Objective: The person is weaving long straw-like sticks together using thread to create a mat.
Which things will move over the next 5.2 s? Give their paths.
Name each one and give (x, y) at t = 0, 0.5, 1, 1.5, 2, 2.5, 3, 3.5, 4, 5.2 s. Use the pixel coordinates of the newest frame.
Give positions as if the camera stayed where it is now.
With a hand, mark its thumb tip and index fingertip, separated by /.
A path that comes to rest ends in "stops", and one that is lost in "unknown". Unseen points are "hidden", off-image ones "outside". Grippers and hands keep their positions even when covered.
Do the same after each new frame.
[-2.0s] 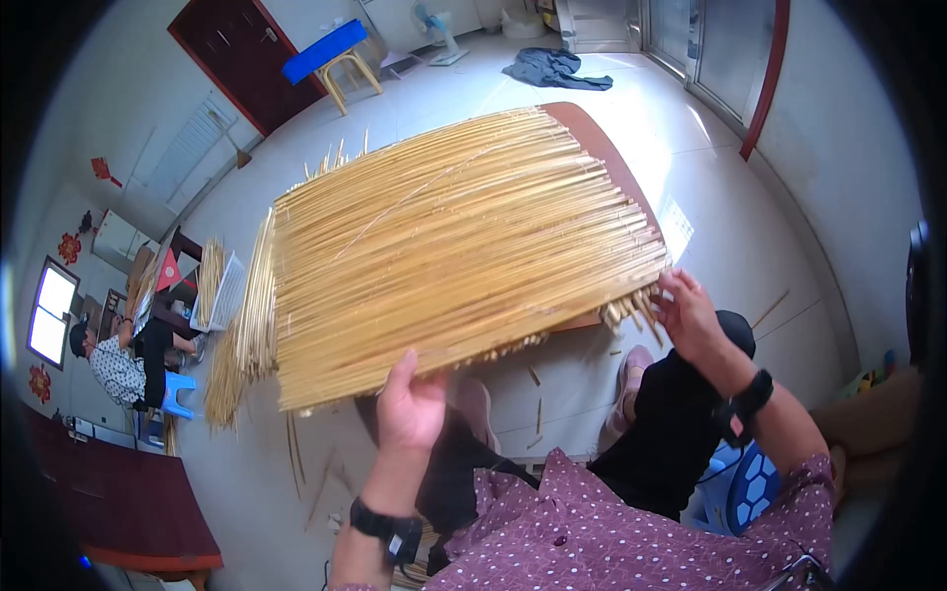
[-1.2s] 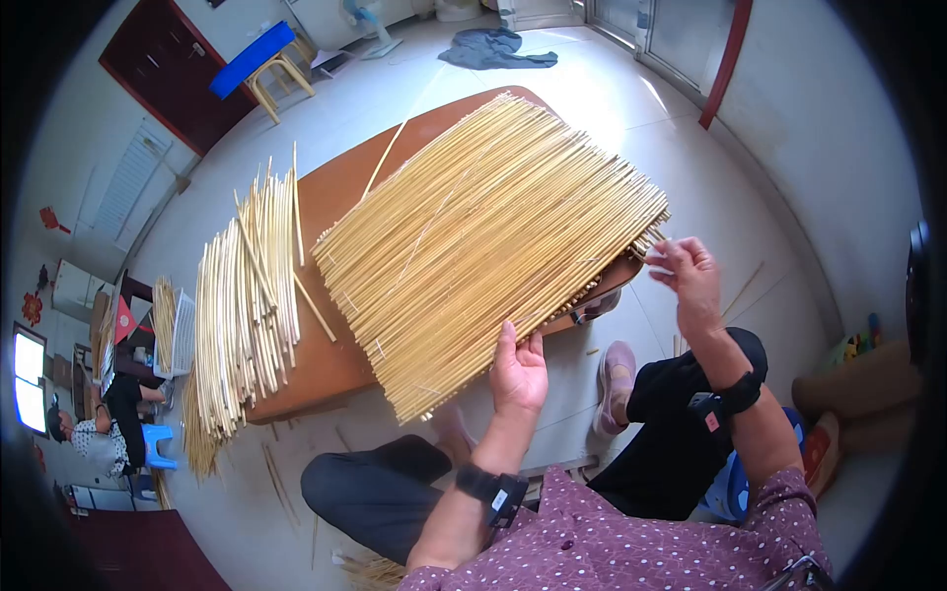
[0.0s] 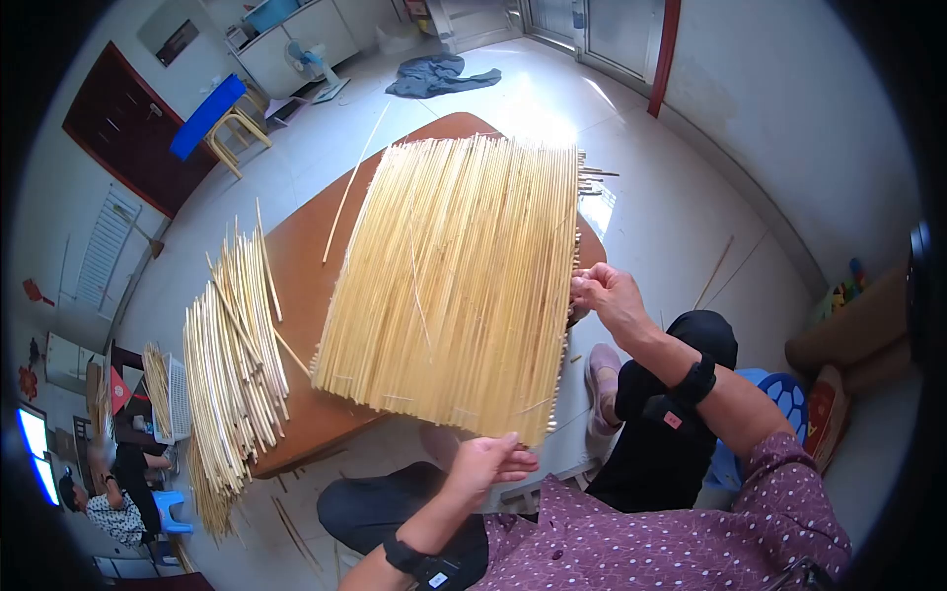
woven straw mat: (456, 281) (474, 268) stops
white thread: (419, 307) (420, 267) (419, 261) (333, 238) (288, 292) (368, 273) (380, 258) (377, 256) (428, 251) (482, 201)
left hand: (515, 434)/(528, 450) (430, 300)/(407, 302) (413, 279)/(415, 287) (291, 278)/(302, 263) (217, 369)/(216, 352) (420, 260)/(412, 259) (452, 224)/(450, 234) (446, 220)/(447, 230) (424, 161)/(441, 156) (490, 164)/(492, 171)
right hand: (576, 280)/(575, 286) (466, 360)/(475, 348) (469, 355)/(475, 345) (479, 365)/(487, 357) (462, 361)/(473, 355) (448, 382)/(450, 376) (453, 387)/(456, 383) (452, 384)/(452, 380) (458, 386)/(458, 385) (468, 258)/(478, 250)

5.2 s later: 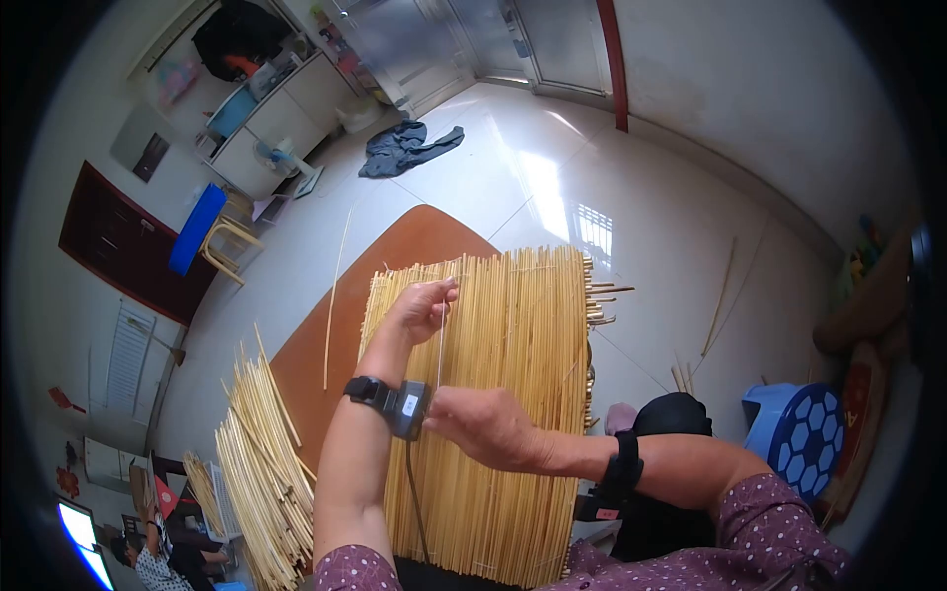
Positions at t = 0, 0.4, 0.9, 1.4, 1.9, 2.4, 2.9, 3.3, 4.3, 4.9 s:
white thread: (442, 340) (452, 336) (370, 378) (416, 377) (431, 363) (439, 368) (443, 369) (433, 367) (408, 337) (394, 398)
left hand: (451, 279)/(455, 285) (430, 234)/(434, 228) (312, 246)/(322, 246) (419, 268)/(417, 261) (429, 262)/(431, 261) (432, 245)/(434, 244) (432, 255)/(433, 255) (348, 214)/(347, 210) (278, 180)/(279, 177) (307, 324)/(307, 325)
right hand: (430, 425)/(440, 413) (466, 419)/(474, 415) (443, 485)/(445, 478) (428, 483)/(431, 476) (463, 474)/(464, 468) (464, 484)/(461, 478) (460, 484)/(461, 477) (460, 481)/(459, 474) (428, 402)/(435, 406) (444, 549)/(452, 538)

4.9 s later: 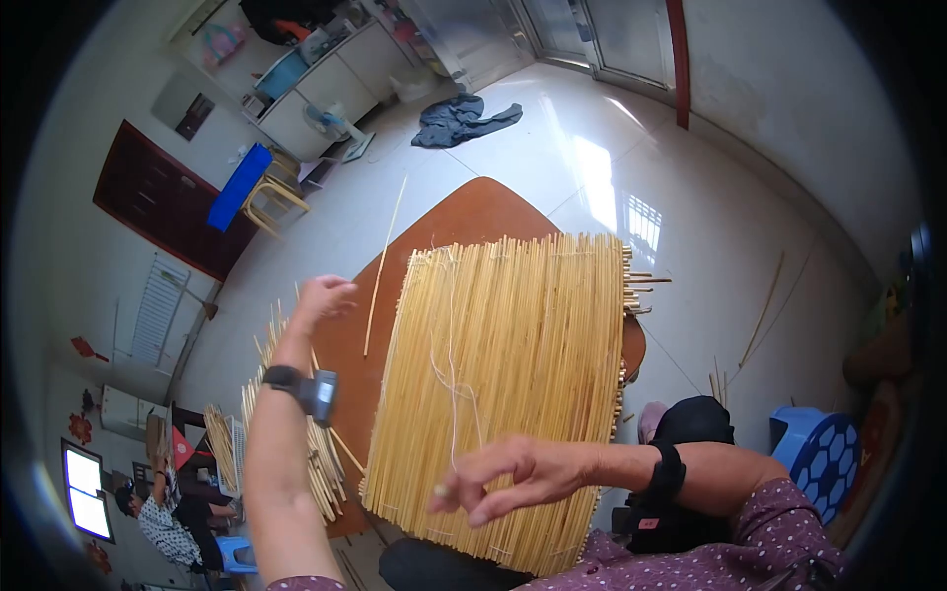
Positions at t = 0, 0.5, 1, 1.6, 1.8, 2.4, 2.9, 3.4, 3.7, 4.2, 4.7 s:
white thread: (451, 369) (494, 333) (471, 323) (484, 320) (498, 323) (476, 323) (443, 337) (365, 270) (242, 341) (368, 538) (428, 551)
left hand: (354, 286)/(353, 286) (447, 266)/(448, 271) (397, 173)/(395, 168) (382, 192)/(366, 176) (459, 242)/(440, 278) (444, 197)/(432, 212) (436, 166)/(438, 159) (321, 68)/(317, 55) (140, 186)/(143, 179) (167, 555)/(171, 557) (300, 572)/(296, 569)
right hand: (484, 535)/(492, 523) (488, 450)/(498, 449) (491, 465)/(499, 462) (487, 470)/(500, 461) (496, 469)/(505, 462) (502, 479)/(510, 469) (504, 519)/(500, 509) (480, 529)/(482, 515) (483, 537)/(486, 522) (521, 515)/(521, 505) (597, 522)/(608, 520)

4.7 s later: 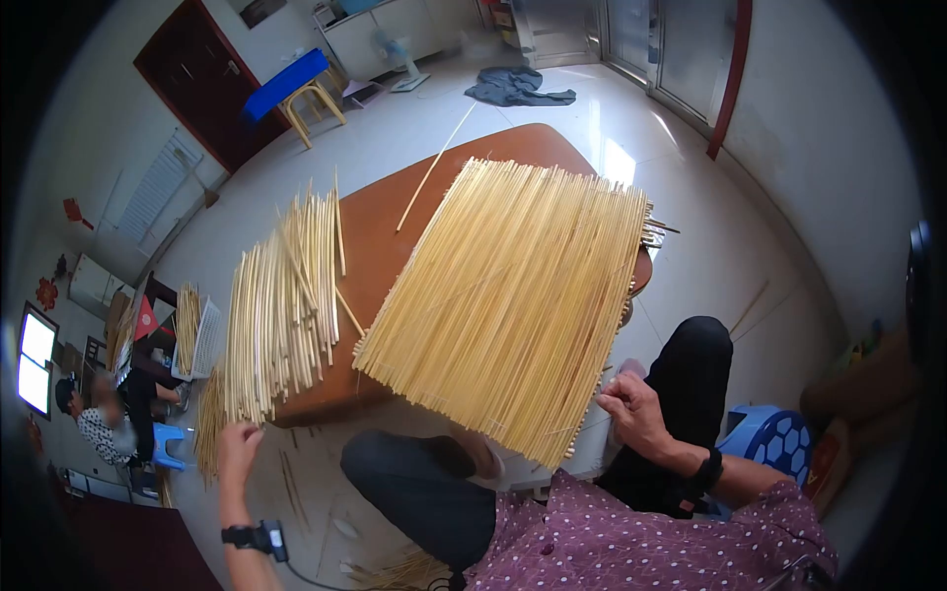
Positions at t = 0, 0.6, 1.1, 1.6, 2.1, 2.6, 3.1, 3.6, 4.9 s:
woven straw mat: (511, 293) (525, 290) (540, 260) (535, 249) (526, 247) stops
white thread: (429, 411) (453, 311) (506, 282) (500, 270) (496, 270) (487, 273) (480, 303) (481, 301) (489, 292)
left hand: (260, 435)/(255, 432) (414, 343)/(405, 341) (477, 344)/(462, 345) (475, 340)/(465, 342) (469, 326)/(465, 335) (447, 343)/(447, 348) (446, 390)/(445, 398) (447, 394)/(443, 400) unknown
right hand: (602, 402)/(611, 403) (608, 387)/(611, 394) (667, 301)/(671, 303) (656, 257)/(662, 257) (524, 332)/(529, 325) (528, 341)/(536, 334) (525, 333)/(533, 330) stops

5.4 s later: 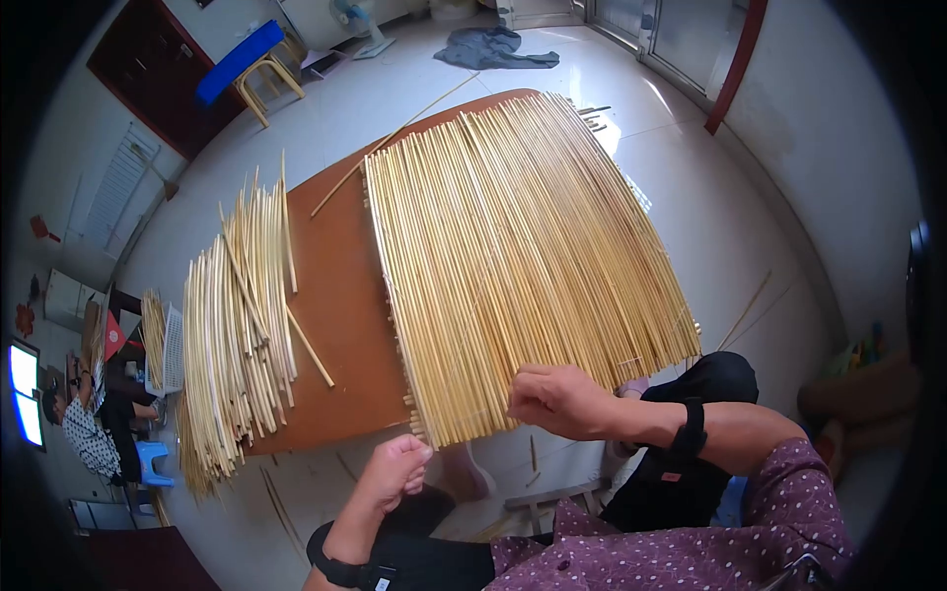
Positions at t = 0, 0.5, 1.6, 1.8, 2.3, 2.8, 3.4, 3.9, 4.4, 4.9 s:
white thread: (473, 332) (473, 334) (479, 305) (480, 318) (485, 329) (484, 468) (506, 545) outside (516, 297) (564, 375)
right hand: (517, 418)/(525, 411) (555, 465)/(560, 455) (583, 396)/(588, 400) (562, 330)/(567, 340) (561, 340)/(566, 349) (587, 457)/(587, 457) (555, 555)/(561, 544) (490, 561)/(494, 550) (557, 358)/(561, 372) (598, 307)/(609, 312)

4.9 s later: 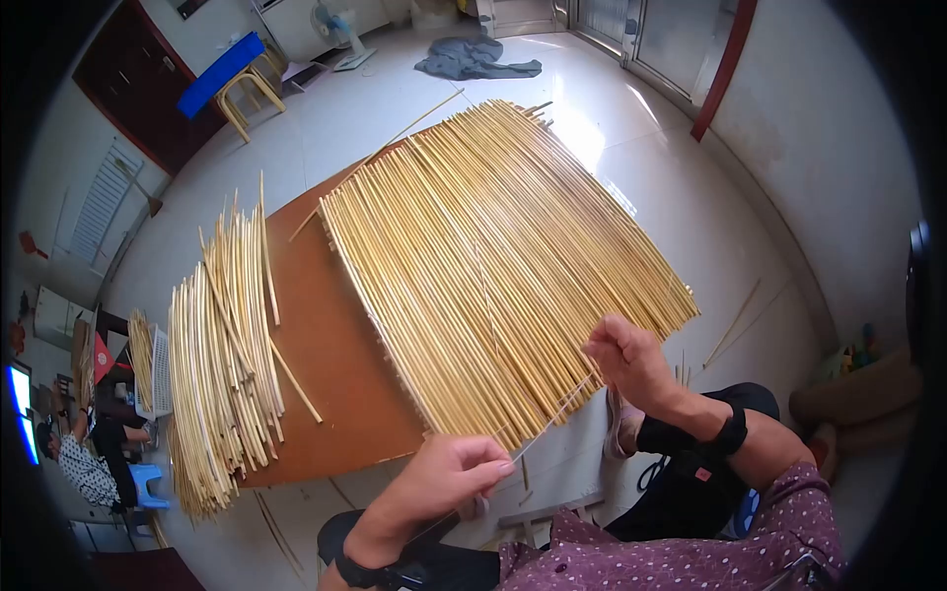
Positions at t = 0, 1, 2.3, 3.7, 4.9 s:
white thread: (555, 417) (554, 383) (608, 340) (574, 366) (574, 369)
left hand: (506, 469)/(505, 474) (474, 406)/(473, 409) (496, 393)/(493, 391) (484, 170)/(487, 159) (480, 148)/(484, 136)
right hand: (589, 344)/(600, 348) (584, 310)/(587, 321) (520, 352)/(523, 358) (539, 481)/(542, 458) (556, 457)/(567, 443)

